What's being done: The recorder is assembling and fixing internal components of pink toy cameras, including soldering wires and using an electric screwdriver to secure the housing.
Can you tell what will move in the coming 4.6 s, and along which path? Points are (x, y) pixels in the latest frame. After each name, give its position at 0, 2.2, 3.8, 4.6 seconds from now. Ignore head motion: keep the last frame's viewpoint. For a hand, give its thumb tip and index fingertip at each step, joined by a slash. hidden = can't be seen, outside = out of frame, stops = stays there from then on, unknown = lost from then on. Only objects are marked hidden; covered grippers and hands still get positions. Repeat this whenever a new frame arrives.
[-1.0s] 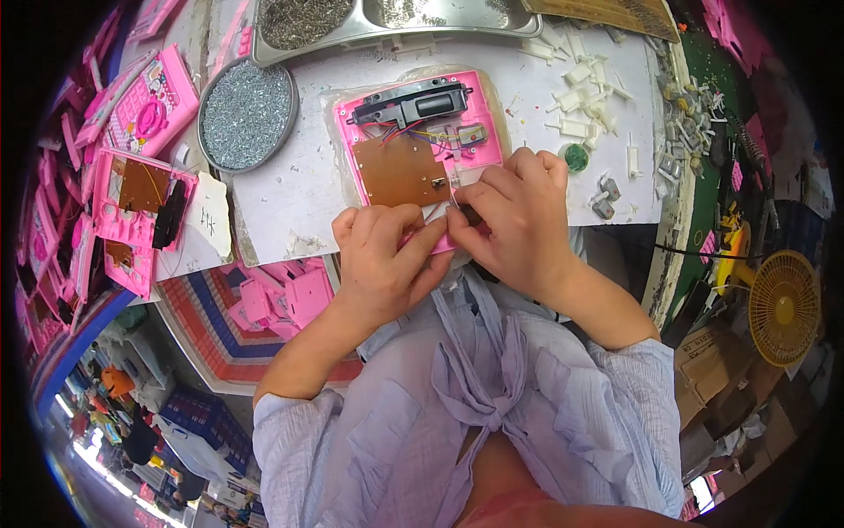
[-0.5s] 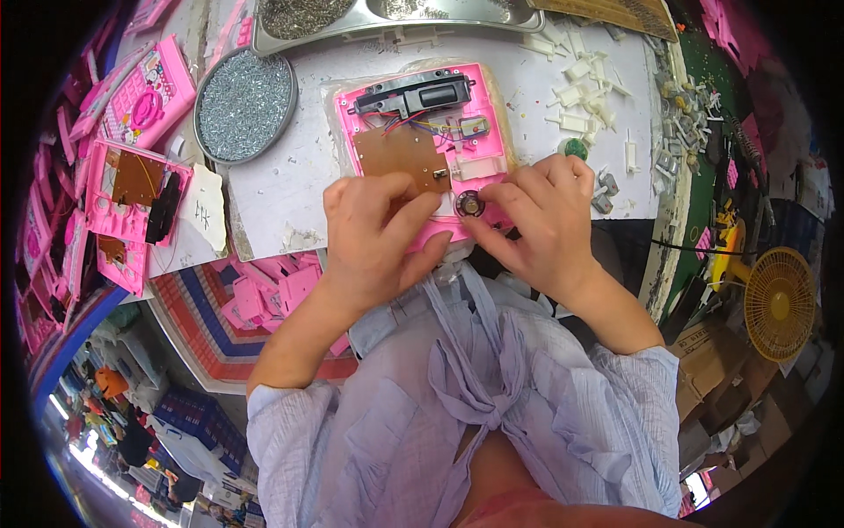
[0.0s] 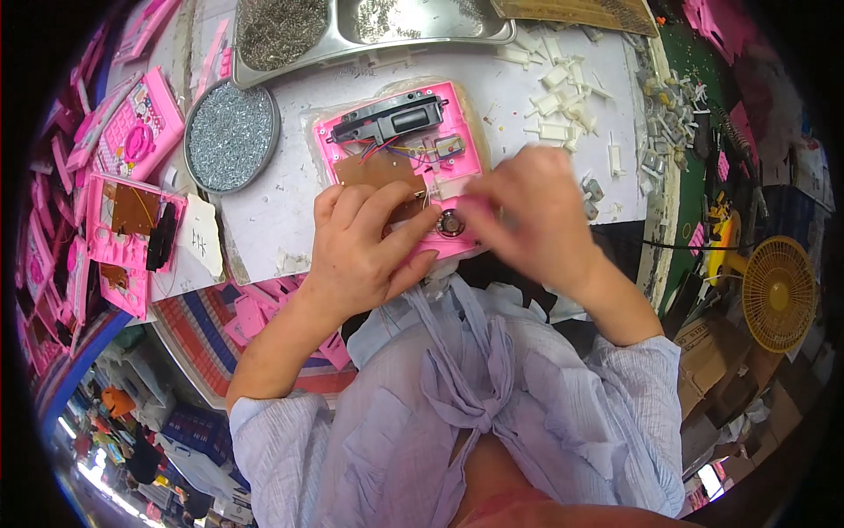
pink toy housing with circuit board: (400, 165) (434, 190) hidden hidden
pink plastic back cover: hidden (760, 89) (410, 182) (409, 185)
left hand: (423, 256)/(433, 212) (420, 135)/(421, 71) (397, 272)/(349, 201) (398, 286)/(359, 207)

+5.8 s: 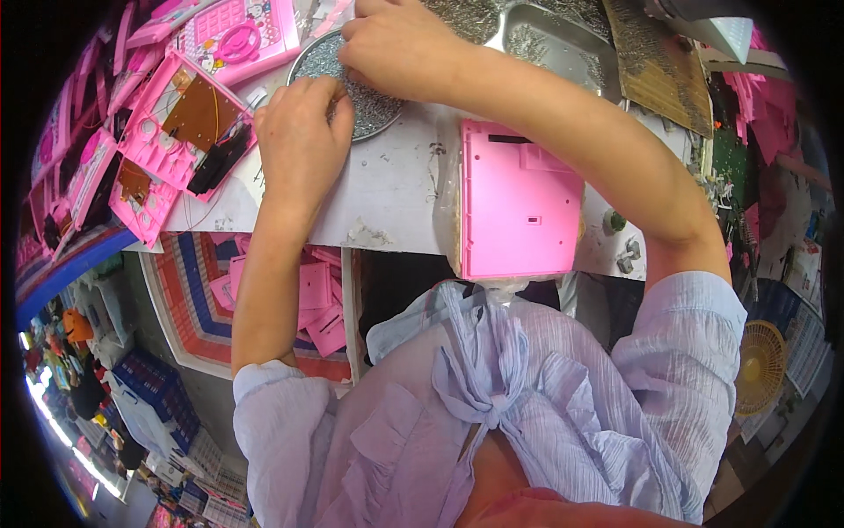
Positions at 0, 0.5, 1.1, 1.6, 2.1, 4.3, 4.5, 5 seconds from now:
grey electric screwdriver: hidden hidden hidden hidden hidden (679, 95) (747, 278) (726, 293)
left hand: (344, 100)/(340, 98) (465, 157)/(450, 159) (467, 164)/(452, 156) (346, 100)/(337, 100) (482, 178)/(474, 171) (456, 205)/(457, 187) (515, 242)/(524, 230) (512, 248)/(522, 233)
right hand: (359, 65)/(365, 60) (577, 129)/(576, 122) (392, 73)/(394, 66) (488, 94)/(488, 84) (562, 209)/(564, 191) (741, 38)/outside (760, 300)/(736, 235) (702, 349)/(684, 261)

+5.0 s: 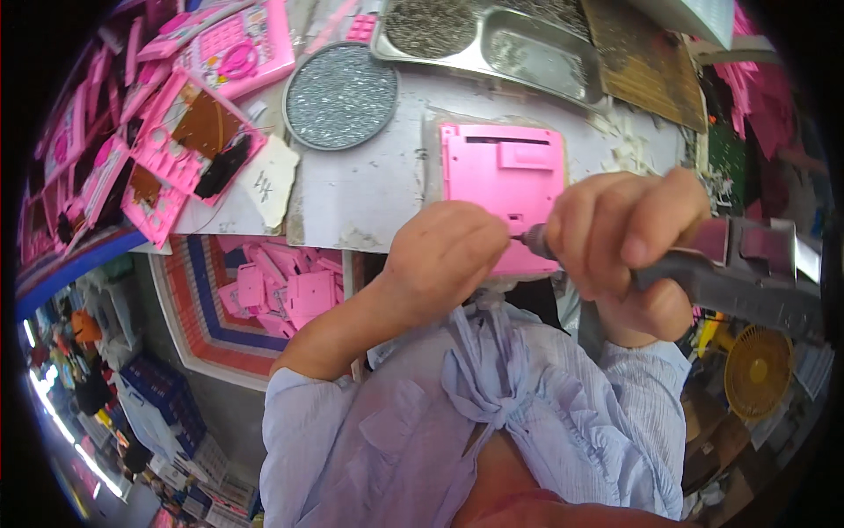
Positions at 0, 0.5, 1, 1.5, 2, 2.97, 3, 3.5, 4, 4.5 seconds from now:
grey electric screwdriver: (692, 264) (701, 252) (709, 277) (708, 320) (691, 334) (665, 369) (681, 356) (705, 274) (696, 147) (729, 179)
left hand: (495, 246)/(502, 230) (348, 100)/(344, 102) (351, 95)/(335, 96) (334, 78)/(314, 78) (327, 84)/(308, 89) (493, 243)/(484, 242) (494, 243)/(484, 243) (493, 244)/(484, 243) (493, 249)/(485, 248) (500, 250)/(497, 240)
right hand: (668, 327)/(644, 236) (685, 278)/(667, 216) (690, 300)/(674, 238) (663, 338)/(656, 285) (617, 339)/(635, 300) (592, 349)/(615, 331) (602, 351)/(624, 330) (601, 249)/(623, 247) (618, 127)/(631, 129) (708, 192)/(678, 134)

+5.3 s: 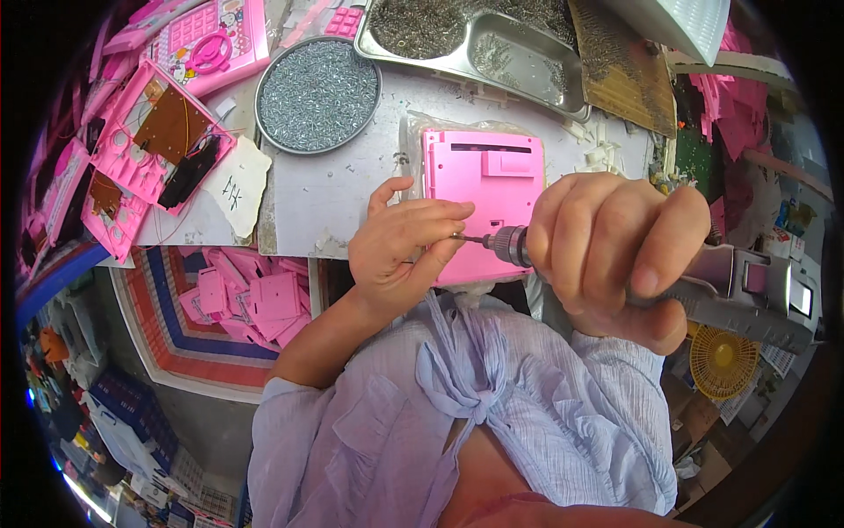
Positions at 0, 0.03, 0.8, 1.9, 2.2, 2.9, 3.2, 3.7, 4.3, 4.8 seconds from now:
grey electric screwdriver: (699, 284) (696, 283) (626, 100) (518, 325) (540, 353) (521, 362) (431, 479) (512, 458) (683, 390) (707, 240)
left hand: (449, 236)/(455, 233) (450, 236)/(455, 232) (433, 231)/(419, 238) (433, 223)/(435, 211) (436, 230)/(434, 209) (381, 178)/(365, 178) (433, 265)/(435, 254) (439, 285)/(451, 236) (451, 269)/(474, 228) (479, 241)/(506, 210)
right hand: (673, 371)/(651, 291) (676, 372)/(654, 292) (532, 91)/(525, 80) (616, 311)/(567, 228) (592, 310)/(558, 228) (423, 301)/(454, 288) (529, 403)/(520, 325) (495, 389)/(502, 345) (638, 338)/(620, 295) (627, 196)/(620, 188)

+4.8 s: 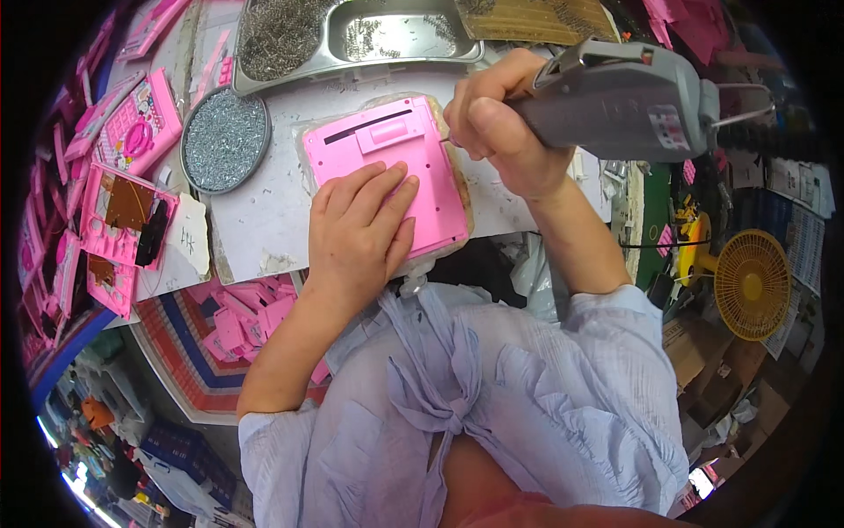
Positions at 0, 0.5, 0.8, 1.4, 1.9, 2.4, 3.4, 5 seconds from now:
pink plastic back cover: (389, 178) (388, 181) (391, 178) (263, 344) (250, 316) (250, 316) hidden hidden
grey electric screwdriver: (600, 108) (598, 111) (619, 205) (658, 94) (628, 29) outside stops
pink toy housing with circuit board: (127, 216) (127, 216) (127, 216) (127, 216) (131, 215) (95, 207) (393, 183) (383, 182)
left hand: (402, 223)/(414, 182) (399, 225)/(411, 185) (402, 221)/(408, 181) (252, 364)/(247, 366) (97, 186)/(80, 170) (49, 248)/(42, 221) (402, 212)/(398, 162) (371, 278)/(362, 259)
right hand: (482, 110)/(488, 107) (458, 107)/(465, 97) (488, 212)/(502, 184) (643, 85)/(600, 53) (585, 15)/outside (555, 227)/(566, 136) (426, 151)/(453, 157) (382, 281)/(382, 261)

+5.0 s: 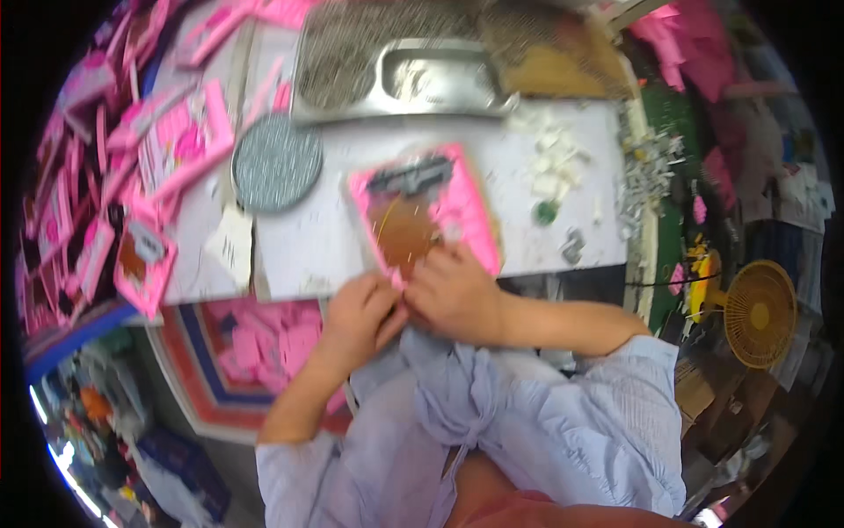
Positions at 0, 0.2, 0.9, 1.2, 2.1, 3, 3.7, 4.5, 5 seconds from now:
pink toy housing with circuit board: (422, 218) (425, 223) (424, 225) (420, 224) (419, 224) (441, 204) stops
small white plastic part: hidden hidden hidden hidden hidden hidden (560, 158) (466, 268) (518, 282)
left hand: (406, 306)/(401, 287) (399, 312)/(396, 301) (391, 309)/(389, 299) (388, 308)/(384, 296) (384, 305)/(386, 290) (414, 89)/(411, 83) (413, 79)/(405, 70) (436, 256)/(434, 246) (460, 247)/(457, 237)
right hand: (417, 309)/(419, 290) (553, 110)/(551, 102) unknown

